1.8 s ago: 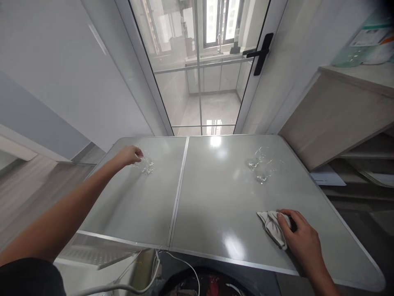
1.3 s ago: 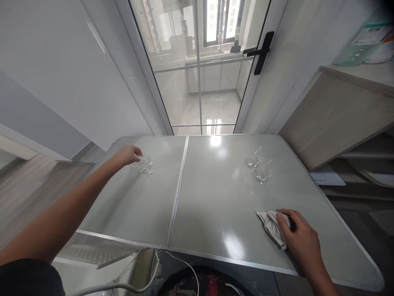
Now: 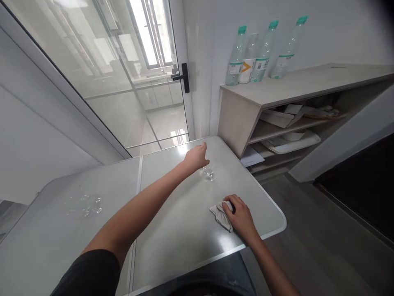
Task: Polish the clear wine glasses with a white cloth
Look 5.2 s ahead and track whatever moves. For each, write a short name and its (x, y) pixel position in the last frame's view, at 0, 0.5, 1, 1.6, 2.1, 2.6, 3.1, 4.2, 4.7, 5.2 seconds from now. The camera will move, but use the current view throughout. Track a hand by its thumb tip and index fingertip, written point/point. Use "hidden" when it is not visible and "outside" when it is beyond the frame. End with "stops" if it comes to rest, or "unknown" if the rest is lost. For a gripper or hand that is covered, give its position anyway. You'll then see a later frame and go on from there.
white cloth: (221, 215) (221, 215) (221, 215) (221, 215) (221, 215) (221, 215) (212, 213) (158, 203) (169, 198) (164, 196)
pair of clear wine glasses: (208, 169) (208, 168) (196, 171) (128, 229) (76, 243) (75, 236) (65, 234) stops
left hand: (207, 162)/(206, 151) (204, 163)/(206, 160) (190, 165)/(192, 165) (116, 225)/(115, 232) (60, 246)/(62, 247) (65, 232)/(64, 233) (117, 221)/(123, 221) (147, 198)/(154, 192) (160, 213)/(164, 199) (154, 211)/(154, 190)

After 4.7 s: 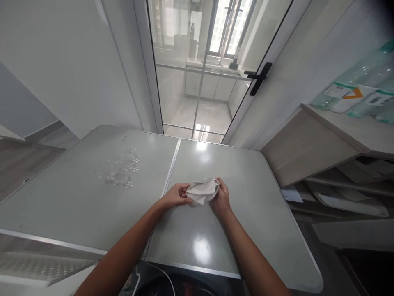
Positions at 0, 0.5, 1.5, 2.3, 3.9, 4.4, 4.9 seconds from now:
white cloth: (203, 191) (201, 187) (187, 200) (206, 187) (205, 179) (206, 184) (204, 185)
left hand: (194, 201)/(196, 189) (191, 197)/(193, 177) (186, 187)/(186, 191) (151, 184)/(151, 184) (197, 188)/(199, 178) stops
right hand: (212, 182)/(212, 186) (208, 181)/(207, 187) (196, 201)/(198, 199) (213, 180)/(213, 175) (204, 182)/(212, 167) (212, 182)/(214, 170) (209, 183)/(208, 172)

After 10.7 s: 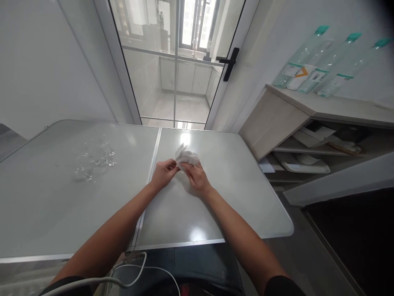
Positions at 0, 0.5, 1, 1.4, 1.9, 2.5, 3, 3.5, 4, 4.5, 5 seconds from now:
white cloth: (188, 159) (192, 171) (193, 164) (193, 158) (192, 165) (192, 167) (205, 160) (188, 167) (187, 168) (184, 178) (182, 174)
clear wine glass: (184, 162) (189, 173) (186, 160) (185, 161) (186, 167) (188, 169) (188, 167) (185, 161) (185, 163) (181, 161) (178, 163)
left hand: (181, 167)/(177, 169) (184, 176)/(183, 175) (183, 165)/(178, 166) (183, 167)/(176, 170) (183, 171)/(177, 172) (181, 172)/(179, 174) (184, 168)/(180, 173) (183, 164)/(182, 170) (185, 168)/(183, 173) (183, 169)/(180, 156) (179, 165)/(180, 155)
right hand: (188, 170)/(182, 163) (193, 163)/(190, 167) unknown

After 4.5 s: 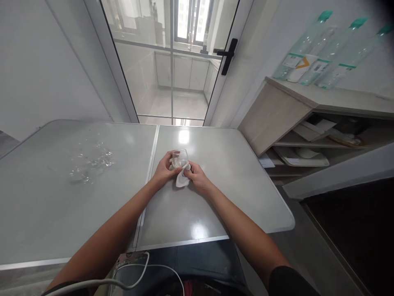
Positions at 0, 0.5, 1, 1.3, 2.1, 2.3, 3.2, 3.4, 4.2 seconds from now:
white cloth: (183, 176) (181, 172) (181, 172) (177, 178) (180, 173) (177, 182) (181, 172) (192, 161) (186, 166)
clear wine glass: (179, 160) (176, 162) (175, 160) (175, 162) (174, 160) (175, 162) (173, 160) (173, 159) (169, 157)
left hand: (182, 167)/(179, 154) (178, 163)/(178, 153) (176, 163)/(177, 152) (173, 162)/(177, 153) (175, 164)/(176, 152) (170, 161)/(178, 153) (172, 163)/(175, 150) (171, 161)/(171, 148) (172, 166)/(167, 148)
right hand: (182, 170)/(180, 168) (179, 170)/(181, 171) (178, 171)/(182, 174) (178, 171)/(179, 177) (178, 172)/(183, 175) (179, 173)/(179, 180) (181, 168)/(184, 173) (195, 156)/(194, 162) (186, 160)/(181, 166)

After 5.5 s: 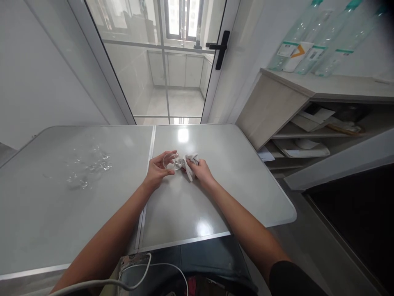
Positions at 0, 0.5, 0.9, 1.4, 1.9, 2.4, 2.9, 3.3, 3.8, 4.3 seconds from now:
white cloth: (188, 165) (188, 167) (190, 166) (192, 165) (193, 155) (180, 170) (181, 172) (176, 177) (180, 170) (203, 160)
clear wine glass: (173, 163) (174, 164) (175, 164) (175, 165) (173, 159) (172, 162) (165, 157) (171, 158) (177, 151) (212, 140)
left hand: (177, 173)/(174, 152) (177, 175)/(175, 154) (177, 175)/(176, 154) (179, 175)/(177, 155) (172, 166)/(169, 149) (172, 168)/(173, 152) (166, 157)/(158, 144) (175, 163)/(168, 146) (173, 159)/(159, 140) (166, 154)/(163, 150)
right hand: (186, 159)/(185, 165) (186, 160)/(184, 163) (186, 159)/(186, 162) (186, 161)/(187, 164) (186, 162)/(186, 154) (180, 174)/(177, 172) (188, 175)/(175, 165) (182, 178)/(170, 170) (185, 173)/(178, 165) (206, 162)/(206, 154)

